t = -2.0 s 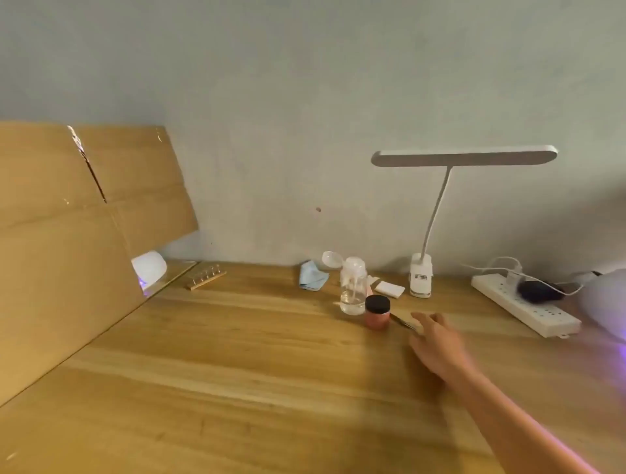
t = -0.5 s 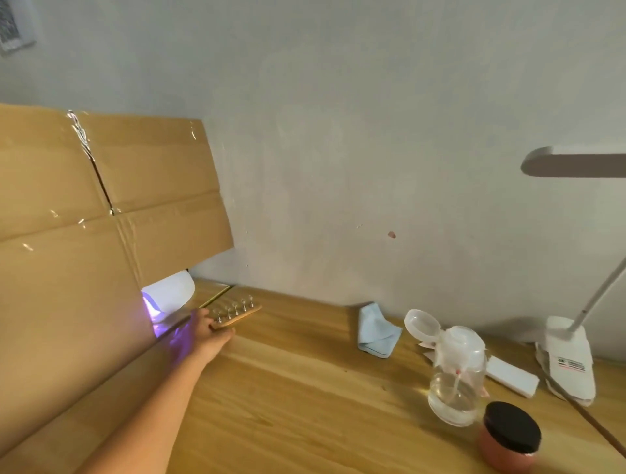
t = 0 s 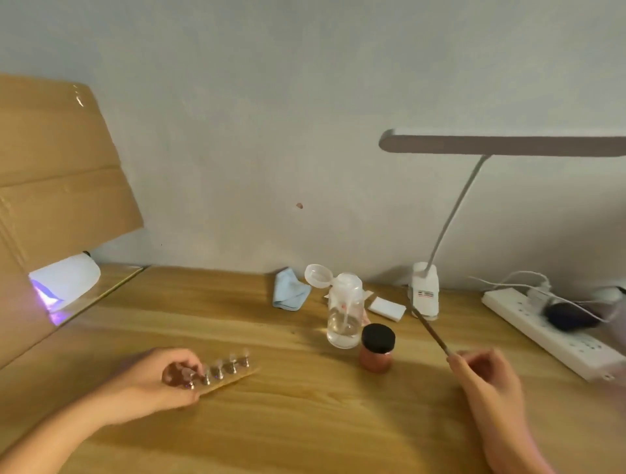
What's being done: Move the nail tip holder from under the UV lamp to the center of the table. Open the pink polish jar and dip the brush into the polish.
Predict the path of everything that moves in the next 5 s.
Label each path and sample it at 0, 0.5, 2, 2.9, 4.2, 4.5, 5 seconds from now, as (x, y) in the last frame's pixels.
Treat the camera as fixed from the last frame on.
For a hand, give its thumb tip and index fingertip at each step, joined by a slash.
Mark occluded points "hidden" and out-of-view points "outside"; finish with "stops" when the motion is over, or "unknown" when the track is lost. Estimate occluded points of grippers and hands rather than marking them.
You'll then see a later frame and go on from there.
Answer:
wooden nail tip holder: hidden (417, 411) (470, 437) (456, 381) (497, 440) stops
nail brush: hidden (474, 321) (607, 348) (514, 343) (526, 346) (580, 346) (541, 363)
pink polish jar: (376, 356) (376, 356) (376, 356) (377, 355) (419, 399) (382, 364) (394, 372)
black jar lid: (378, 338) (378, 338) (378, 338) (382, 339) (534, 400) (554, 391) (549, 438)
small metal stand with nail tip: hidden (386, 395) hidden (427, 366) hidden (445, 394) (445, 394)

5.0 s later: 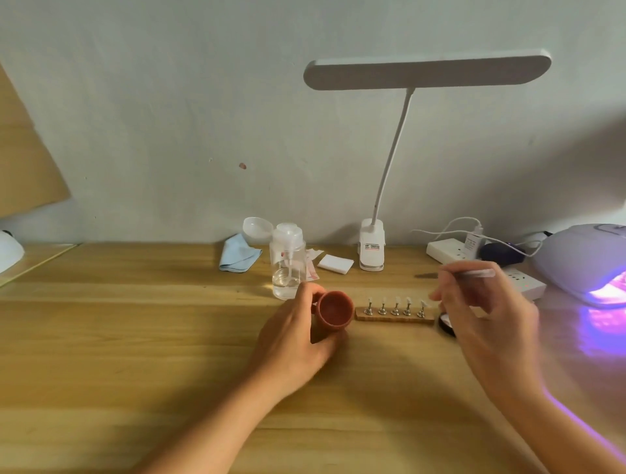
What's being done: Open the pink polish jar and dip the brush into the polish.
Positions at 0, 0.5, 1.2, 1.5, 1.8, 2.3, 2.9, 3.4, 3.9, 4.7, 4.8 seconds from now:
nail brush: (458, 275) (392, 312) (377, 313) (375, 313) (374, 315) (383, 313) (414, 292) (442, 295) (450, 301) (439, 303) (441, 315)
pink polish jar: (333, 310) (327, 308) (332, 311) (332, 311) (332, 311) (332, 311) (324, 299) (320, 295) stops
small metal stand with nail tip: (369, 308) (369, 308) (369, 308) (369, 308) (369, 308) (369, 308) (369, 308) (369, 308) (372, 311) (355, 341) (342, 344)
left hand: (348, 331)/(330, 297) (338, 325)/(320, 293) (341, 329)/(322, 295) (341, 331)/(323, 297) (344, 328)/(323, 297) (337, 330)/(323, 296) (331, 313)/(307, 275) (380, 315)/(366, 301) (377, 305)/(367, 309) (366, 346)/(365, 340) (355, 348)/(353, 339)
right hand: (443, 276)/(445, 269) (371, 323)/(377, 315) (364, 321)/(362, 313) (364, 321)/(362, 314) (361, 322)/(360, 315) (367, 320)/(366, 313) (419, 287)/(414, 286) (435, 284)/(434, 290) (435, 285)/(440, 294) (424, 287)/(415, 290) (403, 291)/(407, 303)

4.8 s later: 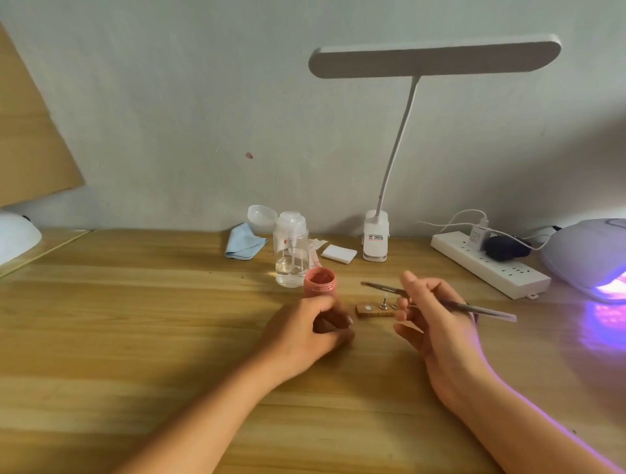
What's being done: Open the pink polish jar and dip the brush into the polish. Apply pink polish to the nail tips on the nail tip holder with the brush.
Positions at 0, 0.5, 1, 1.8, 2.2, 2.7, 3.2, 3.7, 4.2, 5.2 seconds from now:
nail brush: (439, 302) (422, 307) (424, 322) (421, 325) (419, 326) (422, 325) (418, 323) (421, 324) stops
left hand: (354, 333)/(353, 324) (351, 328)/(351, 322) (350, 326)/(350, 322) stops
right hand: (402, 278)/(406, 290) (382, 284)/(383, 295) (373, 293)/(381, 308) (369, 304)/(381, 321) (368, 304)/(378, 318) (373, 304)/(384, 319) (369, 302)/(380, 320) (373, 307)/(385, 322) stops

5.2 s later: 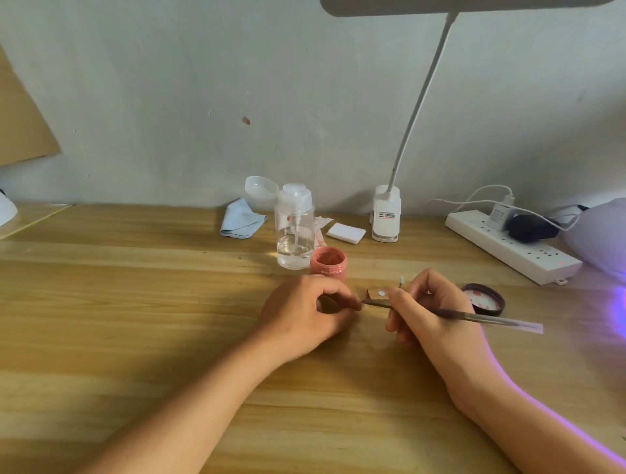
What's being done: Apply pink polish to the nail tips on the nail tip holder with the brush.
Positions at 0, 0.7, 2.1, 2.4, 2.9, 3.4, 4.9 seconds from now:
nail brush: (452, 315) (452, 316) (395, 234) (362, 231) (461, 312) (428, 248) (454, 320)
right hand: (388, 290)/(404, 306) (390, 291)/(405, 307) (368, 230)/(373, 230) (339, 239)/(347, 249) (404, 286)/(405, 296) (373, 234)/(383, 245) (387, 292)/(401, 309)

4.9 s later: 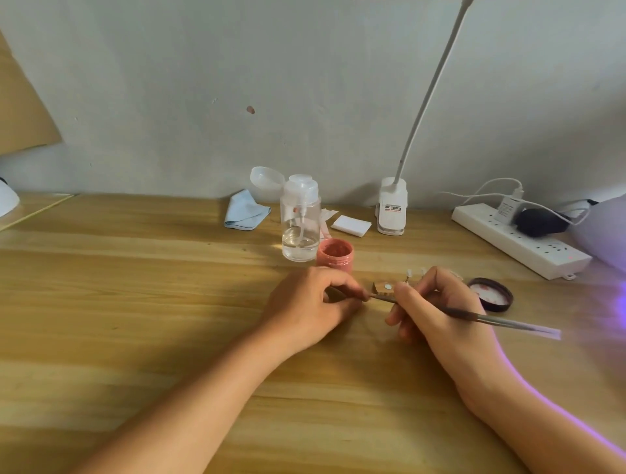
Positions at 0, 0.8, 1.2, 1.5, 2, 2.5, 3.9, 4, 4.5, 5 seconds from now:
left hand: (363, 301)/(369, 303) (361, 303)/(364, 303) (361, 305)/(365, 304) (363, 305)/(367, 303) (362, 306)/(365, 304) (363, 306)/(367, 305) (373, 303)/(382, 305) (373, 304)/(381, 305) (361, 305)/(367, 308) (362, 306)/(366, 306)

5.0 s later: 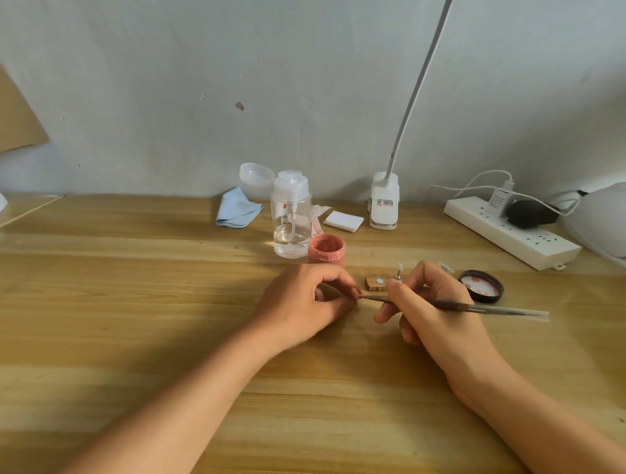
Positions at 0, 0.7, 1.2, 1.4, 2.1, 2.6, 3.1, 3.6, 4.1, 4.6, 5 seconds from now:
nail brush: (455, 306) (458, 306) (456, 307) (454, 308) (452, 310) (453, 310) (498, 312) (530, 300) (516, 299) (514, 302) (520, 312)
small metal stand with nail tip: (346, 291) (346, 291) (346, 291) (346, 291) (345, 292) (345, 292) (346, 292) (385, 275) stops
left hand: (354, 301)/(358, 300) (355, 301)/(356, 299) (354, 302)/(357, 300) (355, 302)/(358, 301) (357, 300)/(357, 299) (357, 302)/(356, 301) (353, 299)/(359, 299) (388, 275)/(391, 274) (399, 279)/(387, 264) (401, 278)/(403, 272) (404, 285)/(404, 278)
right hand: (384, 278)/(398, 296) (390, 279)/(403, 297) (389, 281)/(402, 297) (387, 279)/(400, 296) (381, 278)/(395, 297) (383, 279)/(398, 298) (438, 255)/(443, 277) (478, 248)/(484, 269) (466, 249)/(466, 268) (466, 248)/(463, 271) (464, 240)/(465, 264)

